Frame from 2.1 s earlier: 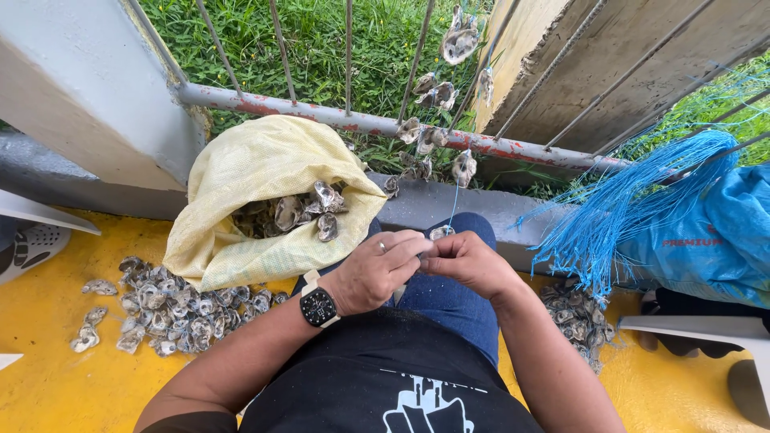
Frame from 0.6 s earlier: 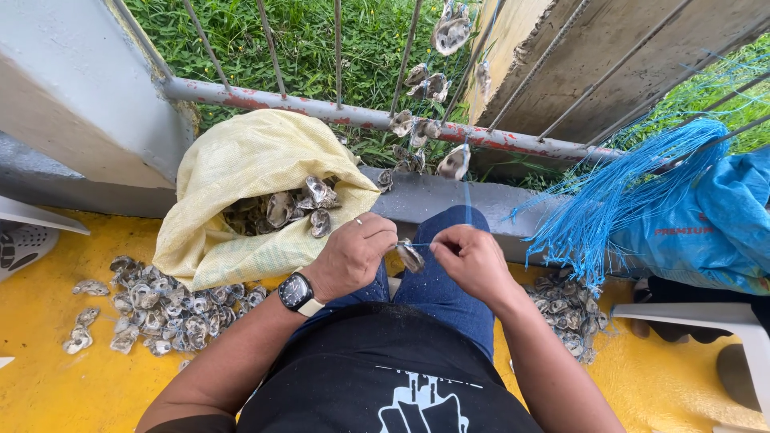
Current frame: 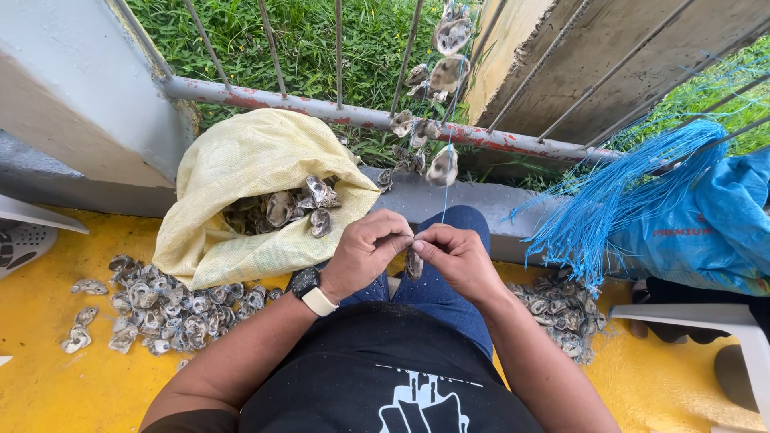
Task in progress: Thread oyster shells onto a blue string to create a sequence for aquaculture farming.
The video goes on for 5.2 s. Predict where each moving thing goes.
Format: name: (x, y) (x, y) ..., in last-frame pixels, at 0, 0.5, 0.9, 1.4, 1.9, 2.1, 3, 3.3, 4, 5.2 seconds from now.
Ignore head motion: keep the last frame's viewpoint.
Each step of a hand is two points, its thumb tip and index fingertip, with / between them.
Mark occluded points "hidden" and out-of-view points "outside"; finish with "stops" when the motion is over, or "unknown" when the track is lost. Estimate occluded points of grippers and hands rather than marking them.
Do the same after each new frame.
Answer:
blue string strung with oyster shells: (446, 180) (443, 187) (449, 186) (446, 190) (455, 186) (457, 184) (426, 90) (426, 90) (426, 90) hidden
brownish oyster shell: (414, 262) (412, 268) (411, 272) (405, 251) (421, 279) (416, 263) (407, 235) hidden hidden hidden
left hand: (408, 241)/(409, 237) (410, 262)/(418, 251) (410, 252)/(412, 242) (398, 253)/(396, 251) (410, 268)/(412, 260) (420, 276)/(418, 252) (382, 258)/(382, 241) (368, 255)/(369, 242) (367, 255)/(368, 246) (366, 239)/(365, 231)
right hand: (416, 247)/(412, 249) (419, 256)/(419, 259) (421, 252)/(417, 253) (413, 260)/(413, 255) (421, 260)/(426, 256) (423, 261)/(428, 257) (428, 257)/(434, 237) (454, 272)/(458, 262) (519, 154)/(524, 142) unknown

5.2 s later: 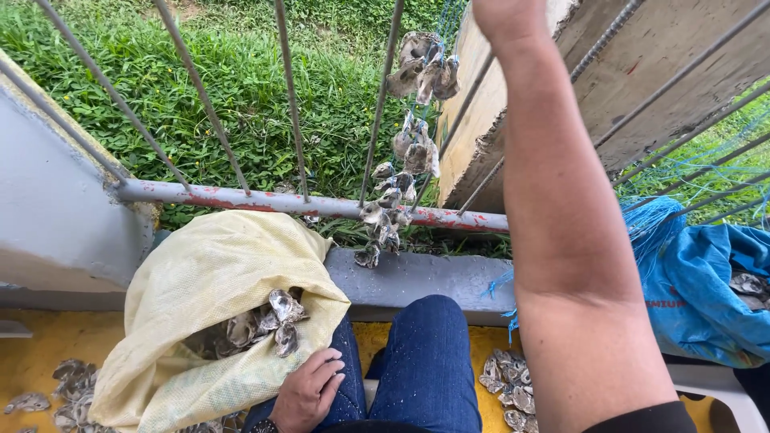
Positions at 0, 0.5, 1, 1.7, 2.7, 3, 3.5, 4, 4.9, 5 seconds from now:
blue string: hidden (425, 268) (382, 377) (444, 332) (440, 345) (452, 342) (443, 340) (426, 331) (481, 376) (485, 375)
cream oyster shell: hidden hidden hidden hidden hidden hidden hidden (209, 377) (353, 407) (355, 409)
left hand: (342, 378)/(341, 367) (365, 391)/(372, 373) (384, 424)/(382, 417) (209, 366)/(216, 358) (230, 346)/(233, 344) (201, 360)/(205, 350) (195, 373)/(200, 366) (197, 377)/(200, 367) (352, 417)/(363, 402) (355, 422)/(365, 406)

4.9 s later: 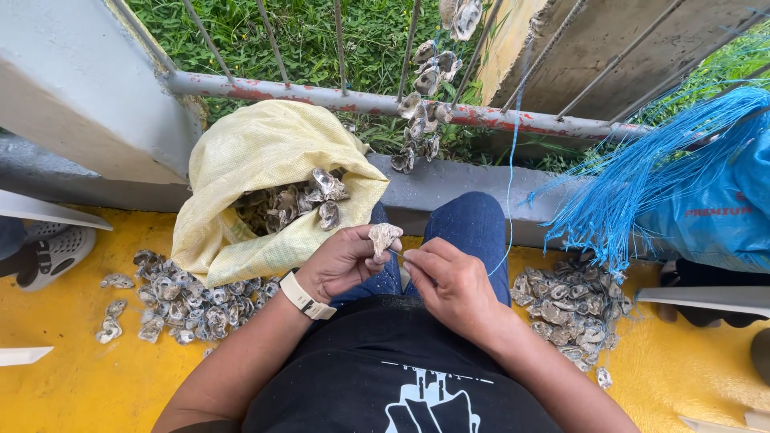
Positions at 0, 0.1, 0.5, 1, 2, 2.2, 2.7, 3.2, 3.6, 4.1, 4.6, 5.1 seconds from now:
blue string: (510, 186) (514, 187) (499, 187) (506, 189) (431, 244) (476, 217) (484, 149) (496, 44) outside outside outside (464, 124)
cream oyster shell: (384, 238) (385, 239) (381, 246) (386, 256) (420, 222) (440, 134) outside outside outside outside outside outside
left hand: (383, 245)/(393, 235) (385, 249)/(395, 238) (380, 251)/(395, 242) (387, 256)/(402, 246) (413, 220)/(424, 213) (440, 127)/(446, 121) outside outside outside outside outside outside
right hand: (406, 267)/(405, 253) (404, 269)/(403, 256) (410, 269)/(408, 256) (410, 267)/(407, 256) (519, 297)/(509, 297) (525, 333)/(526, 323) unknown

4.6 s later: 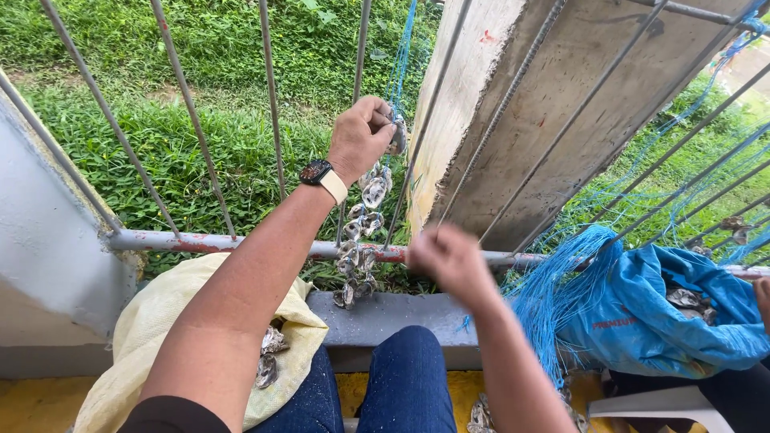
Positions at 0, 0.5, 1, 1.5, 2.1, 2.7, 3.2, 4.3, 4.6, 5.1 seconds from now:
blue string: (409, 192) (405, 276) (430, 292) (475, 290) (441, 294) (435, 296) (400, 315) (397, 329) (393, 320) (394, 312)
white oyster shell: hidden hidden hidden hidden hidden hidden (247, 388) (330, 408) (264, 406) (232, 377)
left hand: (391, 127)/(389, 119) (390, 128)/(389, 126) (387, 124)/(386, 129) (266, 296)/(262, 285) (175, 403)/(187, 391) (167, 413)/(169, 411) (223, 405)/(223, 401) outside (251, 428)/(248, 427) (191, 393)/(198, 383)
right hand: (416, 245)/(415, 252) (415, 408)/(418, 405) outside outside (484, 432)/outside outside/(471, 424) outside (383, 431)/(379, 429) outside/(385, 429) (396, 430)/(392, 425)

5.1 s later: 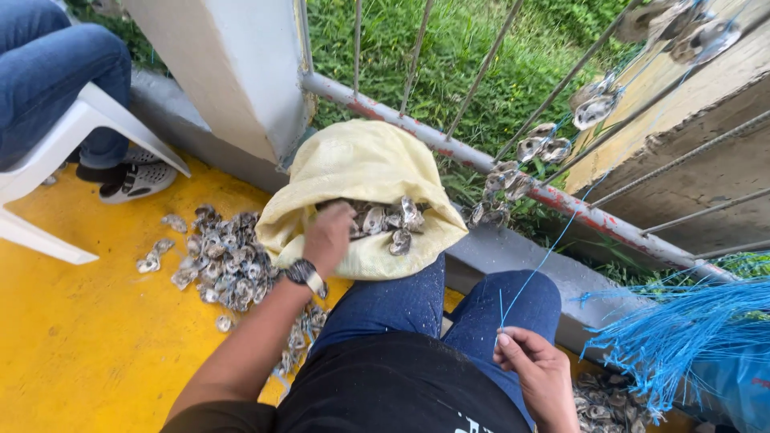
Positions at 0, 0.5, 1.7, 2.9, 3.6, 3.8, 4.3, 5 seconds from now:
blue string: (557, 241) (570, 238) (570, 242) (575, 239) (571, 238) (589, 242) (533, 217) (543, 234)
round gray oyster shell: hidden hidden hidden hidden (362, 220) (380, 223) (401, 238) (447, 286)
left hand: (347, 214)/(353, 210) (327, 194)/(341, 176) (359, 212)/(360, 208) (324, 206)/(323, 196) (345, 215)/(345, 208) (361, 220)/(360, 213) (385, 232)/(386, 226) (436, 276)/(444, 269)
right hand: (504, 340)/(498, 334) (502, 340)/(494, 335) (499, 339)/(492, 333) (502, 342)/(496, 335) (496, 339)/(490, 333) (477, 322)/(475, 315) (417, 251)/(414, 247) (458, 309)/(456, 296)

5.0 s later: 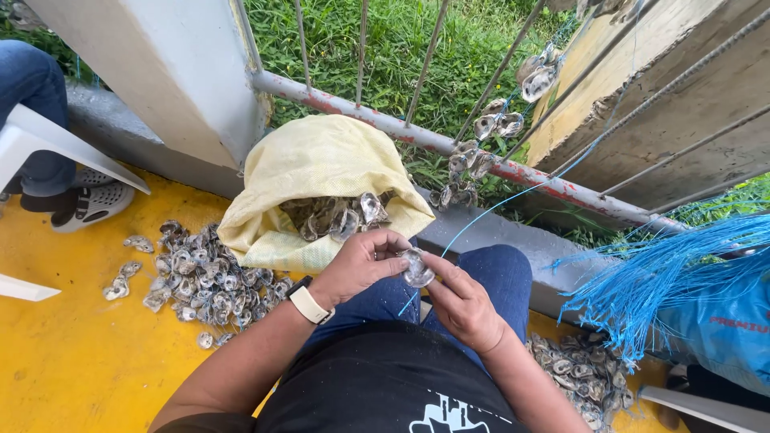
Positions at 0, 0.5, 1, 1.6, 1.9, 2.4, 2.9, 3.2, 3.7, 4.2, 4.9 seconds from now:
blue string: (499, 204) (510, 213) (523, 213) (536, 212) (562, 208) (517, 277) (536, 235) (536, 230) (570, 171) (627, 73) (586, 134)
round gray oyster shell: (416, 268) (393, 262) (404, 275) (434, 278) (461, 275) (517, 227) (573, 107) (577, 81) (584, 99) (591, 126) (583, 120)
left hand: (405, 260)/(412, 252) (396, 256)/(407, 247) (409, 265)/(419, 262) (438, 294)/(449, 265) (464, 285)/(484, 261) (508, 217)/(518, 220) (566, 93)/(572, 94) (565, 76)/(575, 71) (576, 87)/(585, 82) (590, 116)/(601, 102) (566, 115)/(584, 102)
right hand: (429, 289)/(425, 277) (441, 293)/(440, 284) (439, 295)/(437, 286) (438, 299)/(441, 281) (469, 294)/(468, 283) (589, 375)/(571, 369) (531, 376)/(529, 372) (530, 373)/(527, 370) (606, 314)/(605, 308) (593, 135)/(590, 124) (665, 220)/(657, 221)

